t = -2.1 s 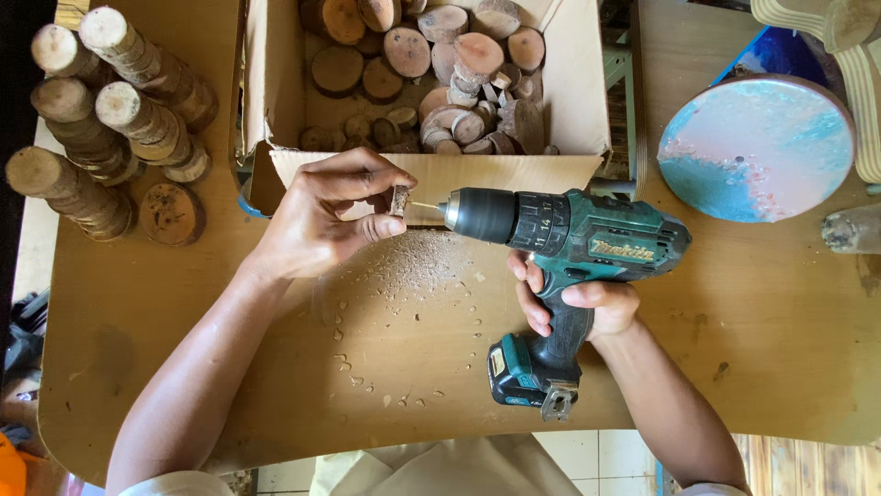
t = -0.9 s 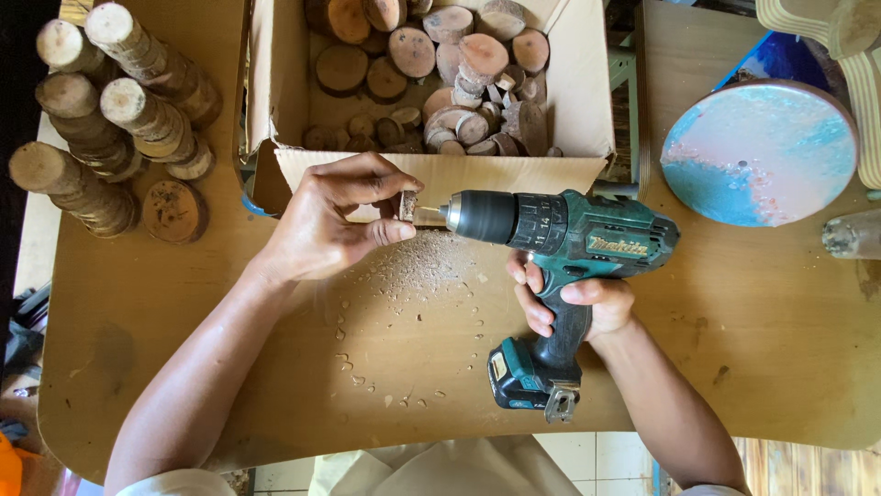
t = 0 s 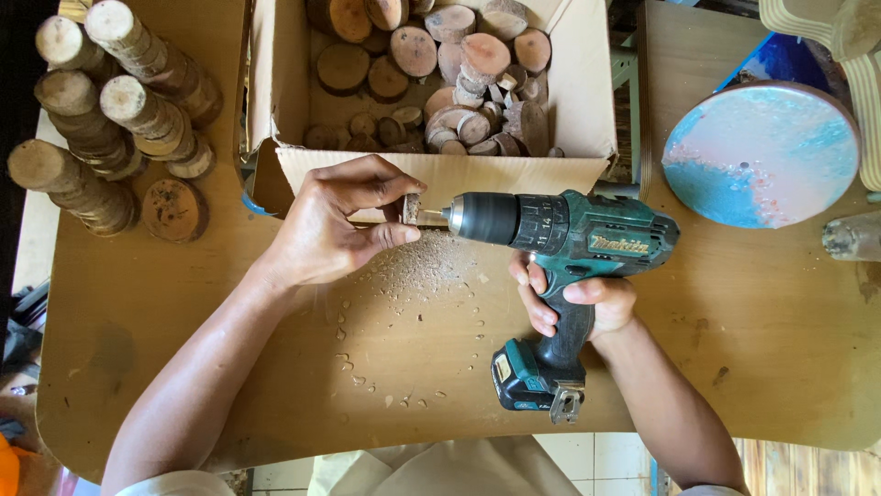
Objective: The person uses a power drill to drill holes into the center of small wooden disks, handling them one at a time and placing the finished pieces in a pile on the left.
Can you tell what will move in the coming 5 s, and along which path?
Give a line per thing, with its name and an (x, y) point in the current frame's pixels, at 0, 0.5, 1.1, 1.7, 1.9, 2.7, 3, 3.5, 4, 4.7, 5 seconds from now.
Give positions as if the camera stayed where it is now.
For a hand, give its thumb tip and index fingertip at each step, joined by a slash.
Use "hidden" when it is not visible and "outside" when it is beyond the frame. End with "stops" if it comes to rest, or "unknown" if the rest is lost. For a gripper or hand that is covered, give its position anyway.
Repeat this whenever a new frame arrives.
teal Makita cordless drill: (570, 248) (568, 248) (568, 249) (564, 255) (565, 253) (564, 249) (560, 250) (560, 250) (568, 241) (519, 262) (513, 262)
pale wooden disk: (412, 208) (412, 209) (412, 210) (428, 215) (426, 215) (423, 207) (427, 210) (427, 212) (356, 170) (362, 172) (362, 163)
left hand: (420, 236)/(427, 189) (419, 233)/(424, 188) (419, 230)/(427, 188) (434, 243)/(443, 193) (432, 238)/(438, 192) (429, 225)/(432, 185) (433, 229)/(437, 188) (434, 229)/(440, 190) (345, 187)/(368, 136) (338, 165)/(362, 138) (363, 191)/(370, 131)
right hand: (573, 302)/(541, 292) (573, 301)/(541, 292) (571, 301)/(539, 293) (571, 310)/(534, 297) (573, 307)/(539, 296) (573, 302)/(537, 292) (570, 303)/(533, 293) (567, 301)/(531, 291) (579, 290)/(533, 274) (530, 296)/(485, 313) (520, 295)/(481, 311)

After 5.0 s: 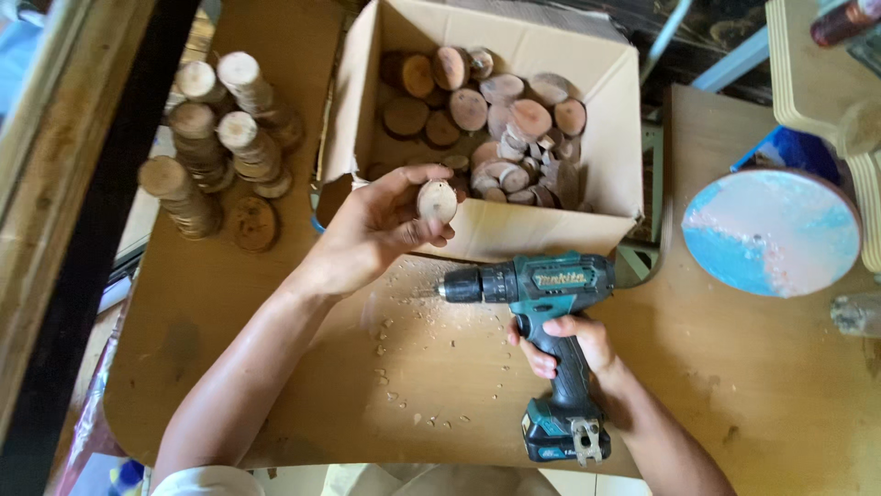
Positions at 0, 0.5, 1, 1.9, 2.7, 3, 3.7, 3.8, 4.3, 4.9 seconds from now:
teal Makita cordless drill: (546, 300) (543, 297) (540, 296) (541, 298) (544, 300) (540, 299) (548, 301) (549, 302) (596, 298) (621, 297)
pale wooden disk: (436, 203) (142, 85) (183, 112) (190, 114) stops
gray-brown wooden disk: (456, 163) (456, 163) (456, 163) (456, 163) (482, 147) (498, 137) (473, 219) (468, 216) (443, 215) (475, 229)
left hand: (439, 226)/(448, 178) (147, 93)/(136, 35) (194, 126)/(169, 72) (378, 137)/(363, 86) (464, 162)/(457, 162) (504, 171)/(520, 124) (456, 250)/(495, 195) (448, 244)/(488, 194) (425, 225)/(455, 195) (455, 245)/(486, 210)
right hand: (552, 330)/(512, 341) (550, 327)/(515, 338) (543, 323)/(514, 340) (545, 322)/(512, 338) (545, 325)/(510, 340) (545, 327)/(507, 330) (550, 326)/(513, 329) (552, 326)/(515, 327) (600, 347)/(562, 318) (614, 348)/(581, 324)

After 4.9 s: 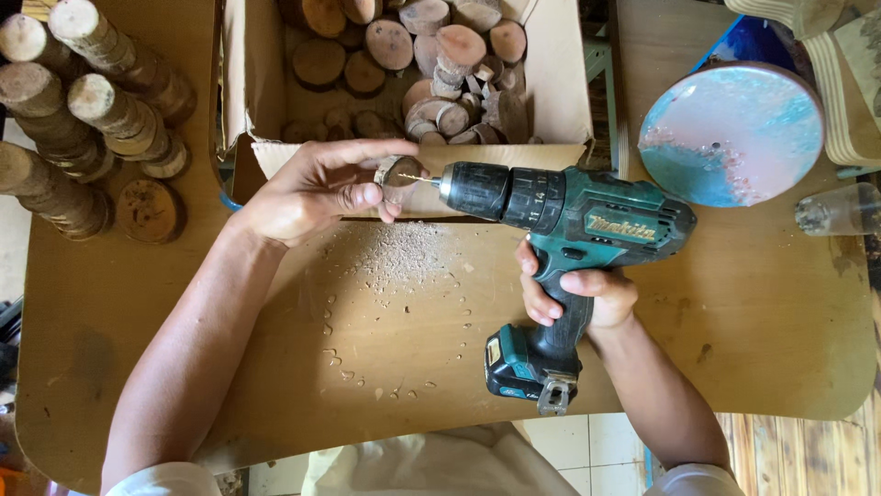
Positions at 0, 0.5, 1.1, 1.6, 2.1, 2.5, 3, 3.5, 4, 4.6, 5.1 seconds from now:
gray-brown wooden disk: (399, 178) (399, 180) (375, 148) (334, 148) (378, 159) (393, 173) stops
left hand: (375, 199)/(405, 153) (385, 196)/(414, 151) (355, 173)/(389, 120) (300, 116)/(367, 135) (358, 144)/(400, 124) (379, 186)/(414, 143) (382, 179)/(416, 147) (390, 187)/(415, 152) (389, 193)/(404, 152) stops
right hand: (567, 287)/(532, 267) (569, 285)/(533, 262) (565, 281)/(530, 260) (558, 284)/(523, 264) (562, 284)/(526, 260) (566, 281)/(528, 259) (562, 294)/(529, 269) (559, 295)/(527, 270) (559, 295)/(522, 275) (555, 299)/(513, 270) (556, 299)/(515, 270)

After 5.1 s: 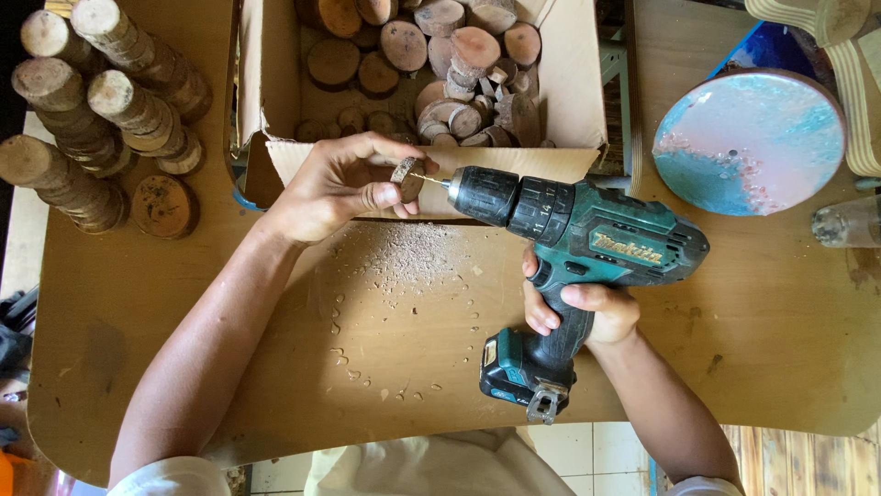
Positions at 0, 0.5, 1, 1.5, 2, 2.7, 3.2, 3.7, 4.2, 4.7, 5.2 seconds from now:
teal Makita cordless drill: (573, 244) (567, 241) (572, 237) (569, 237) (566, 237) (563, 245) (566, 236) (569, 232) (565, 235) (565, 233) (585, 228)
gray-brown wooden disk: (406, 176) (400, 172) (403, 176) (405, 179) (408, 182) (424, 196) (428, 183) (423, 177) (424, 180) (425, 177) (380, 136)
left hand: (401, 196)/(419, 156) (405, 199)/(413, 151) (412, 209)/(412, 155) (412, 212)/(412, 161) (417, 212)/(417, 161) (435, 226)/(438, 172) (436, 208)/(436, 165) (431, 204)/(430, 157) (433, 203)/(430, 157) (431, 200)/(428, 154) (388, 159)/(389, 111)
right hand: (566, 305)/(525, 274) (562, 299)/(521, 271) (568, 285)/(535, 268) (565, 284)/(532, 270) (565, 285)/(530, 269) (559, 296)/(527, 280) (570, 283)/(531, 266) (573, 276)/(534, 259) (566, 282)/(530, 265) (568, 279)/(533, 262) (588, 274)/(546, 252)

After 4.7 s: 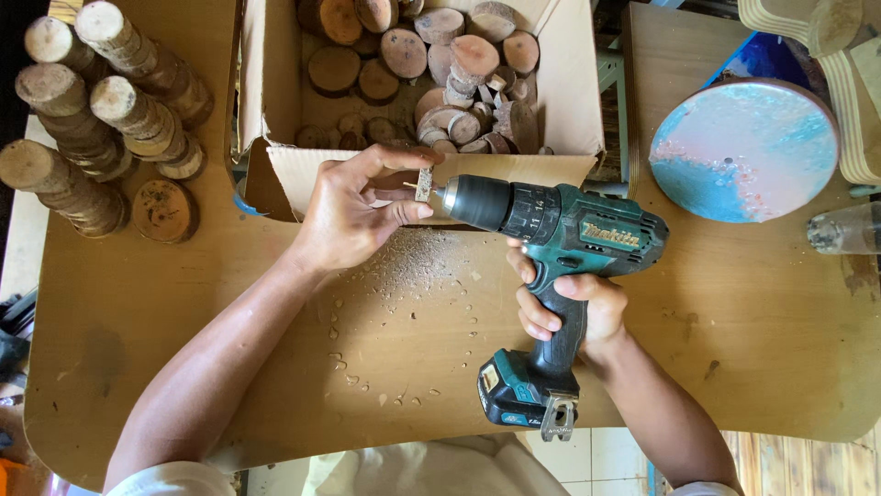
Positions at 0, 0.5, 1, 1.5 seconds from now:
teal Makita cordless drill: (563, 241) (583, 237) (569, 253) (519, 259)
gray-brown wooden disk: (424, 185) (380, 145) (305, 139) (79, 54)
left hand: (430, 208)/(427, 162) (388, 168)/(389, 121) (266, 137)/(317, 90) (18, 34)/(76, 1)
right hand: (566, 287)/(531, 270) (585, 282)/(545, 260) (575, 300)/(532, 276) (526, 295)/(471, 273)

